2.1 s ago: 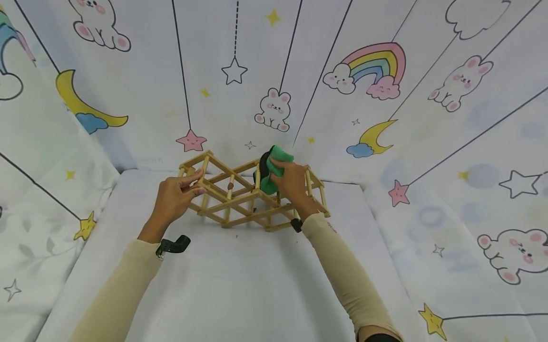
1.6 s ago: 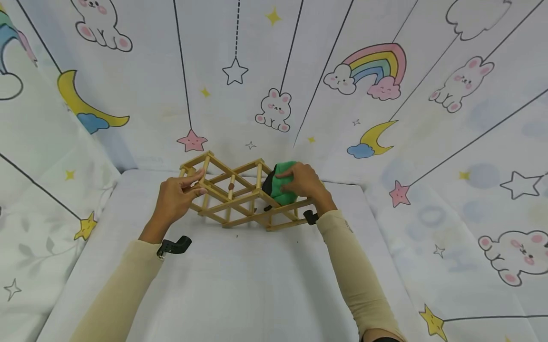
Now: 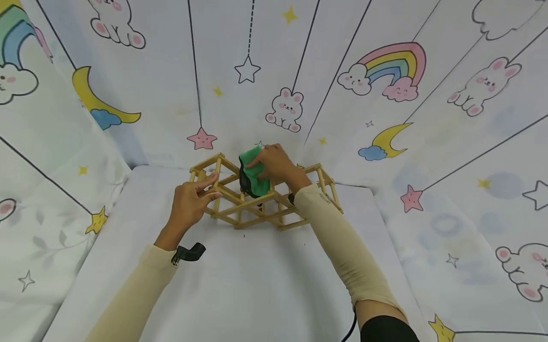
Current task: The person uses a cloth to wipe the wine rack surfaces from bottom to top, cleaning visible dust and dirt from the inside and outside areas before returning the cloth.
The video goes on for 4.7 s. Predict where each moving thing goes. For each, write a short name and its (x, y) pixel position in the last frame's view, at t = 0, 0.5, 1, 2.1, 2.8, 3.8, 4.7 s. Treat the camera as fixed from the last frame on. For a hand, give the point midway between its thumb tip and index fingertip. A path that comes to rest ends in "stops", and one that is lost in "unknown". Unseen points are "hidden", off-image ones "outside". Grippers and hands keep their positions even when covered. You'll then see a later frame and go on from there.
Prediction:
green cloth with black trim: (254, 172) (252, 157) (236, 164) (247, 179) (252, 161) hidden (196, 153)
left hand: (221, 184) (220, 184) (224, 186) (224, 186) (224, 186) (221, 189) (189, 206)
right hand: (250, 165) (249, 154) (234, 159) (245, 175) (247, 162) unknown

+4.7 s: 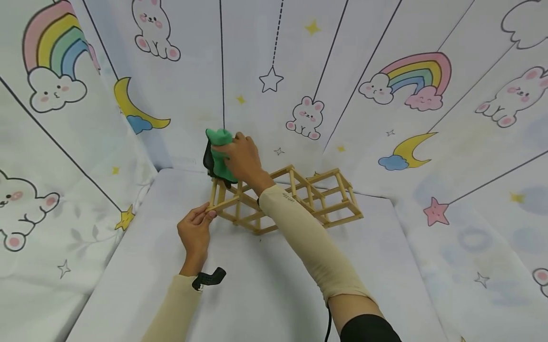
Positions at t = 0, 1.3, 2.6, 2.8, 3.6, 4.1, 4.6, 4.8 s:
green cloth with black trim: (220, 157) (237, 179) (350, 212) (356, 194) (343, 221) (319, 187) (309, 188) (310, 191)
wooden lattice wine rack: (283, 199) (283, 199) (285, 199) (287, 197) (291, 212) (288, 217) (290, 217) (283, 214)
left hand: (212, 206) (213, 207) (240, 173) (267, 183) (282, 191) (298, 234) (285, 242) (265, 227)
right hand: (217, 158) (236, 173) (355, 201) (359, 186) (346, 214) (324, 183) (310, 181) (312, 185)

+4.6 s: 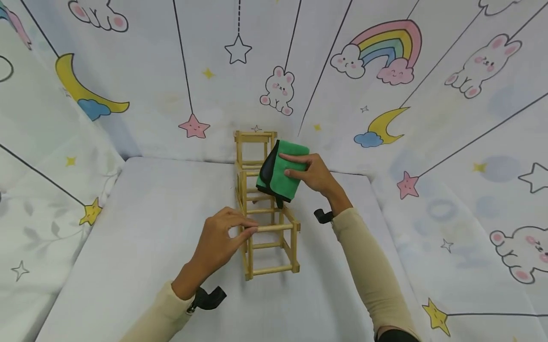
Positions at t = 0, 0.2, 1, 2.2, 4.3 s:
green cloth with black trim: (283, 171) (284, 175) (298, 145) (322, 170) (298, 221)
wooden lattice wine rack: (265, 202) (257, 200) (243, 191) (254, 169) (260, 170)
left hand: (258, 228) (236, 215) (253, 221) (210, 159) (213, 155)
right hand: (284, 164) (285, 169) (301, 137) (328, 160) (306, 208)

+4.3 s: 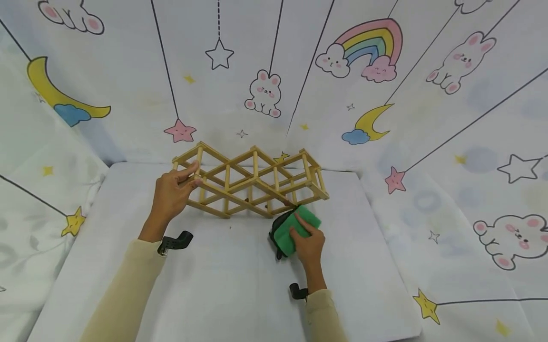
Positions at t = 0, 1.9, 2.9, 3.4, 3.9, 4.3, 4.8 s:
green cloth with black trim: (294, 230) (287, 211) (284, 209) (277, 211) (237, 214) (230, 216) (235, 217)
right hand: (301, 215) (292, 202) (283, 200) (276, 202) (240, 204) (227, 206) (229, 210)

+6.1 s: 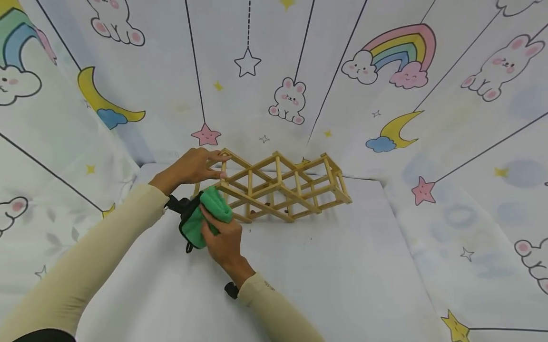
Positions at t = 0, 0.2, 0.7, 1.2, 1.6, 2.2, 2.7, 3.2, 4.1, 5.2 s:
green cloth with black trim: (204, 217) (203, 220) (228, 233) (235, 231) (238, 225) (241, 234) (241, 233) (254, 232) (269, 220) (278, 228)
right hand: (201, 212) (201, 214) (223, 225) (234, 224) (236, 219) (243, 226) (243, 225) (257, 225) (271, 213) (281, 215)

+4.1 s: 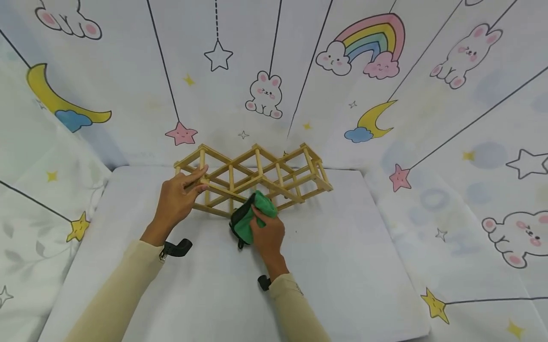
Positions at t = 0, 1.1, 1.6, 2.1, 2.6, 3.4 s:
green cloth with black trim: (252, 218) (261, 225) (272, 229) (277, 226) (279, 224) (270, 229)
right hand: (253, 211) (264, 212) (273, 220) (281, 216) (286, 215) (282, 223)

